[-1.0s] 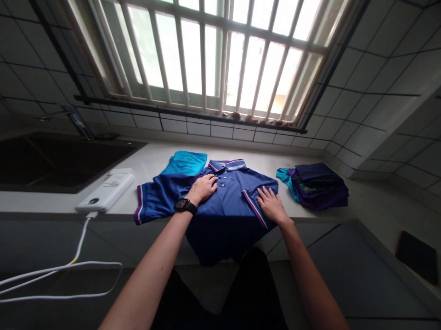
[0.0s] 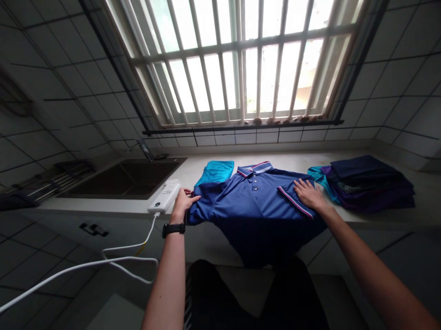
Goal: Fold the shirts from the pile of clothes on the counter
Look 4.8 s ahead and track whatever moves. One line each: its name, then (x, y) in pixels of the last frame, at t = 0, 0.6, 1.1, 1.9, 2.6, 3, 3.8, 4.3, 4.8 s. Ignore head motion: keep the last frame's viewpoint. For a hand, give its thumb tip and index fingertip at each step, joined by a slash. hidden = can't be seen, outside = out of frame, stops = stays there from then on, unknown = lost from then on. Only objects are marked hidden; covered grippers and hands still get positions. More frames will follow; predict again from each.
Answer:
left hand: (200, 196)/(190, 192) (206, 183)/(197, 187) (230, 201)/(228, 193) (228, 179)/(231, 172) (218, 168)/(219, 166) (231, 179)/(229, 174) (231, 177)/(227, 175) (221, 168)/(216, 161) (238, 185)/(239, 180)
right hand: (296, 188)/(293, 182) (296, 189)/(293, 182) (295, 188)/(292, 182) (295, 182)/(296, 178) (301, 169)/(301, 168) (292, 175)/(293, 166) (283, 172)/(286, 173) (283, 165)/(283, 161) (272, 179)/(271, 173)

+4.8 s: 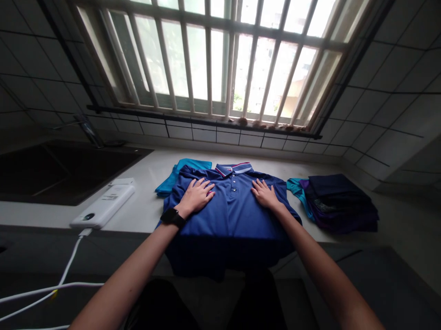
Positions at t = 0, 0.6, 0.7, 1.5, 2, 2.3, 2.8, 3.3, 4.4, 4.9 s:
blue polo shirt with striped trim: (230, 216) (231, 217) (231, 218) (231, 217) (228, 217) (228, 220) (227, 217) (231, 224) (231, 231) (232, 231)
left hand: (213, 192)/(215, 186) (213, 192)/(215, 185) (213, 192)/(215, 185) (213, 192)/(216, 186) (212, 192)/(215, 186) (213, 192)/(214, 186) (212, 192)/(215, 188) (207, 192)/(209, 190) (206, 211)/(209, 208) (193, 196)/(181, 193)
right hand: (252, 188)/(251, 181) (255, 186)/(254, 182) (255, 186)/(254, 182) (256, 186)/(254, 183) (253, 169)/(256, 161) (240, 160)/(250, 156) (247, 167)/(248, 166) (257, 210)/(258, 207) (264, 221)/(254, 211) (263, 223)/(256, 217)

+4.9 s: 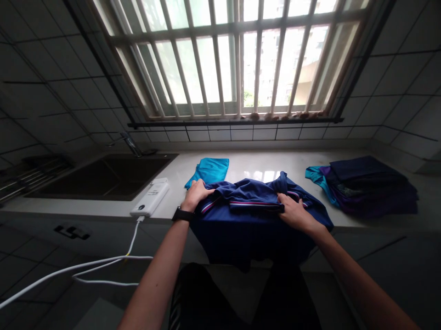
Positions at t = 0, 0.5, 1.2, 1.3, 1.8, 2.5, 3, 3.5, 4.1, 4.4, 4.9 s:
blue polo shirt with striped trim: (254, 218) (251, 217) (249, 204) (248, 204) (249, 205) (251, 213) (251, 211) (253, 202) stops
left hand: (215, 189)/(205, 187) (210, 182)/(209, 181) unknown
right hand: (283, 210)/(275, 205) (284, 183)/(284, 185) (280, 179)/(278, 169) (282, 179)/(274, 168) (277, 164)/(273, 165) (288, 187)/(291, 183) (290, 182)/(291, 181) (291, 173)/(282, 161) (293, 170)/(285, 168) (315, 200)/(301, 194) (289, 186)/(284, 185)

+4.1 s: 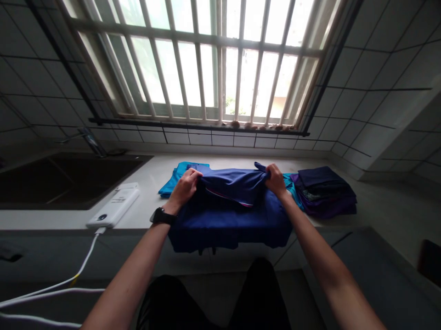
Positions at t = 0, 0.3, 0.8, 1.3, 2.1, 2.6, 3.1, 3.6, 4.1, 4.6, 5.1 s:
blue polo shirt with striped trim: (231, 207) (231, 207) (232, 208) (233, 207) (231, 213) (233, 216) (231, 211) (234, 212) (233, 211) (232, 212) (231, 219)
left hand: (196, 181)/(204, 181) (194, 210)/(206, 204) (215, 210)/(220, 207) (218, 210)/(222, 201) (215, 233)/(220, 226) (196, 193)/(201, 189) (191, 183)/(193, 177) (203, 210)/(204, 202) (207, 223)/(211, 215) (205, 230)/(194, 240) (180, 209)/(181, 211)
right hand: (267, 178)/(261, 176) (285, 205)/(274, 200) (264, 193)/(260, 191) (266, 194)/(259, 188) (280, 223)/(274, 220) (265, 191)/(267, 184) (263, 182)/(263, 178) (247, 189)/(246, 183) (248, 187)/(247, 181) (251, 187)/(252, 181) (256, 199)/(257, 199)

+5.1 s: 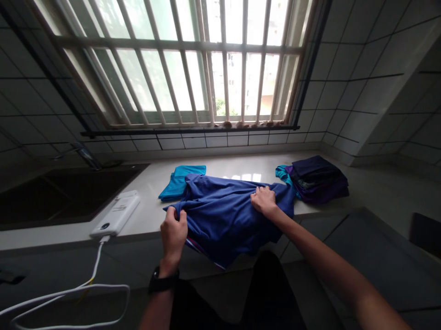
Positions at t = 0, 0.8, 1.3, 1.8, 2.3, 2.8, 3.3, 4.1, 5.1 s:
blue polo shirt with striped trim: (232, 214) (224, 220) (234, 209) (234, 211) (237, 205) (239, 199) (245, 202) (243, 197) (242, 198)
left hand: (181, 209)/(183, 212) (179, 219)/(180, 217) (204, 177)/(203, 175) (209, 203)/(200, 193) (210, 189)/(206, 179) (227, 227)/(227, 211) (223, 230)/(225, 211) (232, 232)/(242, 224) (217, 241)/(225, 227)
right hand: (254, 193)/(256, 193) (206, 188)/(213, 189) (251, 155)/(252, 150) (248, 186)/(249, 179) (252, 175)/(251, 170) (252, 182)/(246, 182) (258, 245)/(260, 236) (266, 224)/(269, 213) (277, 229)/(276, 228)

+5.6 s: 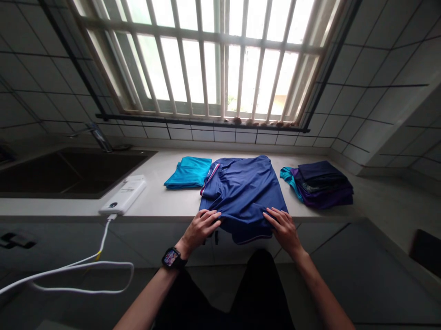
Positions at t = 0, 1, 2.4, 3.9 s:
blue polo shirt with striped trim: (243, 194) (239, 190) (236, 201) (229, 195)
left hand: (215, 223)/(222, 222) (224, 191)/(223, 185) (212, 217)/(224, 213) (223, 219)/(233, 204)
right hand: (274, 223)/(262, 214) (251, 194)/(248, 187) (250, 228)/(238, 222) (240, 189)/(243, 185)

